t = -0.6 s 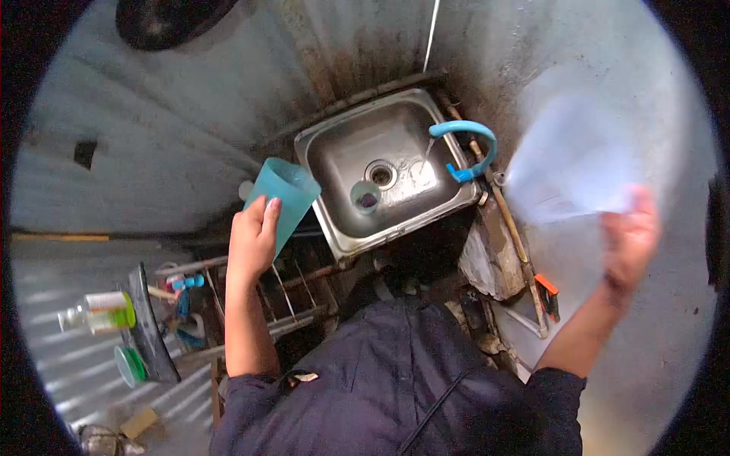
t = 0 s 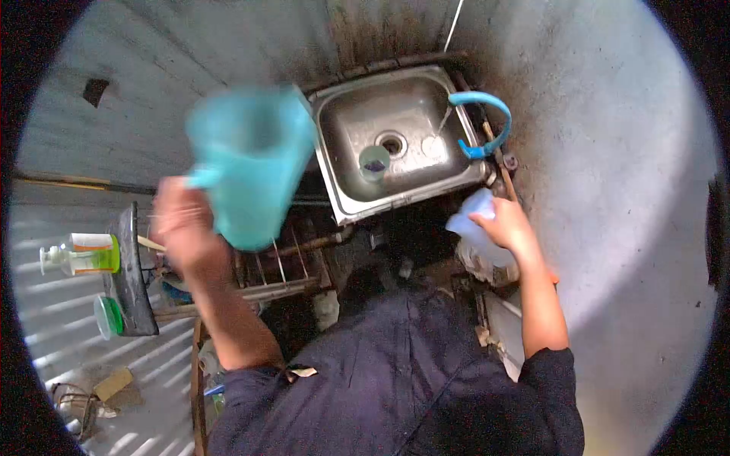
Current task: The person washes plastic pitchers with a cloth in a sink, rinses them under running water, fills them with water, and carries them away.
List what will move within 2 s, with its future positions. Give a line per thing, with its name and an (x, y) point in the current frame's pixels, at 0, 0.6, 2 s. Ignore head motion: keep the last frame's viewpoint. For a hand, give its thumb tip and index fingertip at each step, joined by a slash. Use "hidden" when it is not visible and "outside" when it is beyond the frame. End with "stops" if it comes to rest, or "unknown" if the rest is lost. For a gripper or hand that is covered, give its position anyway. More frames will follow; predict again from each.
teal plastic pitcher: (253, 163) (294, 132) (516, 300)
translucent white plastic pitcher: (476, 222) (463, 219) (443, 418)
left hand: (185, 185)/(202, 199) (261, 142)/(259, 155) (515, 277)/(497, 271)
right hand: (471, 209)/(489, 206) (461, 191)/(475, 189) (439, 422)/(428, 426)

